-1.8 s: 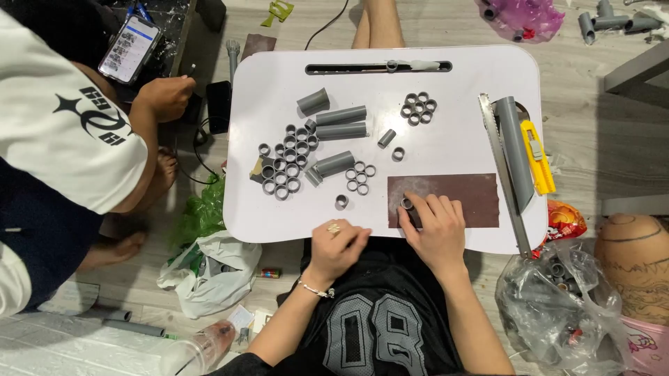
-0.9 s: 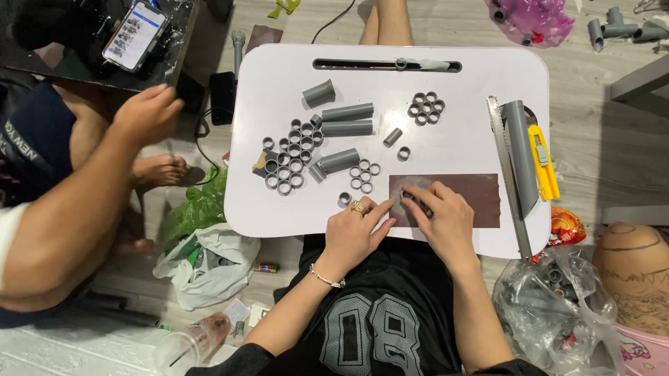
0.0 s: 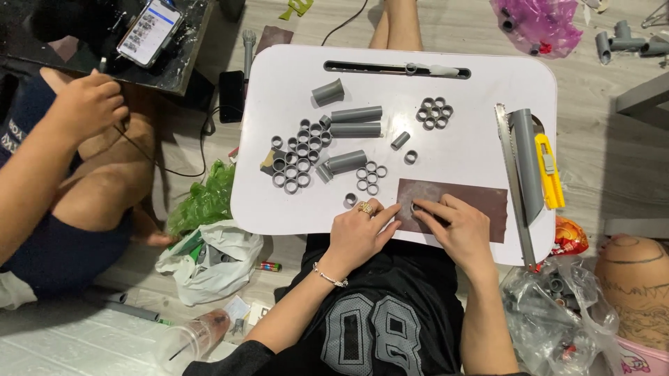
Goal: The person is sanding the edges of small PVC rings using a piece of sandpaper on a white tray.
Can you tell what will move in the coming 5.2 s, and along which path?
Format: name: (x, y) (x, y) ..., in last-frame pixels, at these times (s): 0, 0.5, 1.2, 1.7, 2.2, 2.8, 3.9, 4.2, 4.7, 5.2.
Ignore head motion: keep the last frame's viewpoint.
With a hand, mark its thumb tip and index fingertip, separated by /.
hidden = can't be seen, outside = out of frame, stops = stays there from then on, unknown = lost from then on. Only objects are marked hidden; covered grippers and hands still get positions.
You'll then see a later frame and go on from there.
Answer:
small gray PVC ring: (416, 208) (413, 215) (417, 217) (417, 228) (422, 228) (405, 227) (419, 225) (416, 234) (410, 229) (405, 234)
left hand: (396, 220)/(398, 208) (397, 222)/(398, 210) (397, 225)/(399, 213) (396, 230)/(397, 214) (397, 232)/(400, 215) (398, 232)/(401, 214) (398, 235)/(401, 216) (398, 235)/(402, 217) stops
right hand: (419, 211)/(418, 206) (418, 219)/(415, 213) (417, 221)/(417, 216) (416, 233)/(417, 225) (420, 233)/(422, 225) (408, 231)/(407, 224) (418, 229)/(418, 220) (417, 238)/(416, 231) (411, 233)/(410, 224) (409, 239)/(405, 229)

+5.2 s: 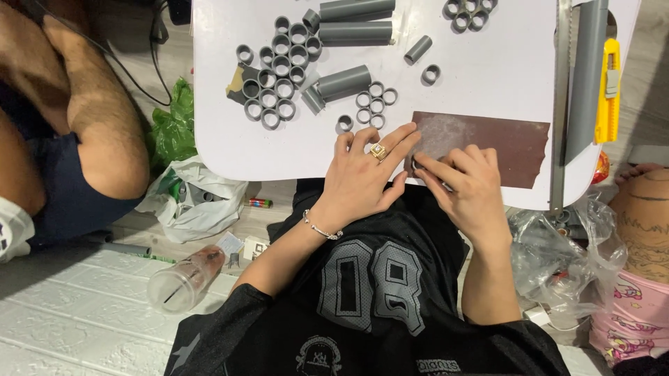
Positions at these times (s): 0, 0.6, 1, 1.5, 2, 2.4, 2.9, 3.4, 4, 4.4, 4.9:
small gray PVC ring: (416, 163) (419, 156) (423, 155) (427, 146) (423, 145) (421, 146) (430, 138) (435, 124) (422, 140) stops
left hand: (403, 170)/(420, 129) (408, 174)/(416, 132) (407, 176)/(417, 136) (418, 161)/(424, 122) (417, 157)/(422, 117) (417, 159)/(426, 113) stops
right hand: (420, 169)/(417, 157) (422, 165)/(418, 151) (426, 163)/(423, 156) (429, 158)/(427, 139) (427, 157)/(423, 137) (424, 158)/(422, 142) (431, 150)/(431, 132) (434, 139)/(435, 117) (425, 154)/(425, 137) stops

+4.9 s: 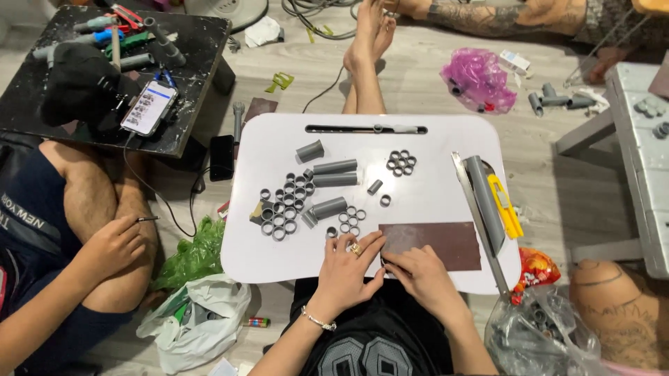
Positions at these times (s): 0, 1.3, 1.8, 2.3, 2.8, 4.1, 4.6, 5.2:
right hand: (387, 269)/(383, 256) (388, 266)/(383, 253) (386, 266)/(381, 253) (388, 265)/(384, 252) (392, 252)/(391, 249) (391, 259)/(387, 250) (389, 259)/(386, 252) (380, 268)/(377, 263)

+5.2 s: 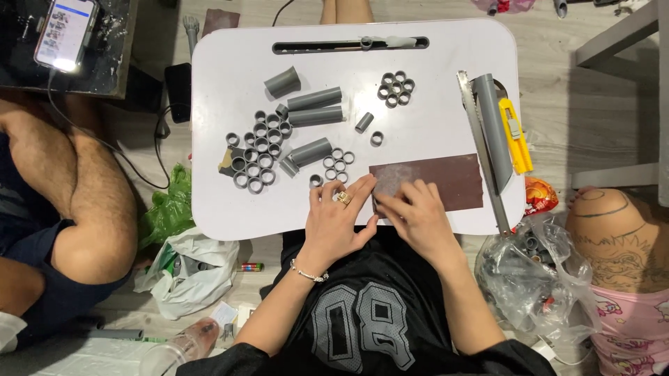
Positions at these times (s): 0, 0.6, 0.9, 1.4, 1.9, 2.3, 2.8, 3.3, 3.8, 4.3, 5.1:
small gray PVC ring: (378, 202) (388, 203) (382, 195) (382, 199) (384, 201) (386, 193) (387, 197) (385, 196) (387, 199) (392, 202) (386, 188)
right hand: (379, 205)/(376, 199) (389, 207)/(388, 201) (383, 202)/(379, 195) (383, 203)/(381, 197) (387, 206)/(384, 199) (386, 200)/(385, 193) (388, 201)/(386, 195) (388, 202)/(384, 195) (391, 205)/(388, 197) (394, 207)/(393, 199) (388, 196)/(386, 189)

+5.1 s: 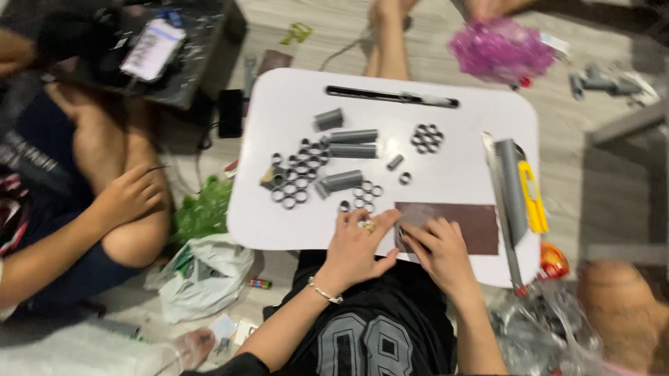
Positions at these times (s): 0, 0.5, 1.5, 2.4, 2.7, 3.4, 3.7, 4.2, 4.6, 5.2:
small gray PVC ring: (402, 230) (410, 234) (405, 237) (398, 236) (414, 226) (397, 237) (404, 239) (399, 234) (403, 235) (403, 255)
right hand: (404, 238)/(402, 231) (412, 243)/(409, 230) (407, 247)/(407, 233) (398, 239)/(397, 234) (412, 229)/(413, 225) (397, 243)/(395, 236) (404, 243)/(403, 238) (399, 239)/(398, 232) (402, 240)/(400, 232) (406, 259)/(403, 252)

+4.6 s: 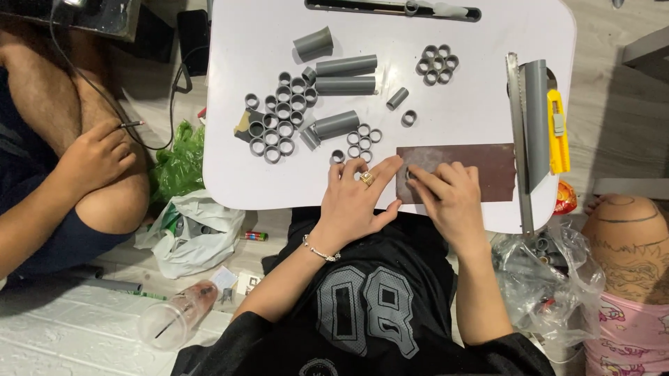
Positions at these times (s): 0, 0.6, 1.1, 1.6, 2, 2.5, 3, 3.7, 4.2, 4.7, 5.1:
small gray PVC ring: (412, 174) (411, 196) (411, 192) (404, 192) (402, 196) (398, 202) (397, 196) (399, 197) (405, 190) (398, 203) (402, 197)
left hand: (397, 198)/(401, 159) (397, 199)/(401, 158) (397, 199)/(402, 166) (383, 185)/(401, 167) (383, 186)/(401, 168) (384, 187)/(401, 168) (380, 188)/(399, 167) stops
right hand: (411, 180)/(408, 171) (414, 200)/(411, 192) (413, 196)/(411, 189) (404, 197)/(402, 187) (401, 201)/(401, 192) (397, 207)/(395, 197) (398, 200)/(397, 193) (395, 200)/(398, 192) (401, 192)/(405, 183) (392, 206)/(397, 196) (397, 202)/(401, 191)

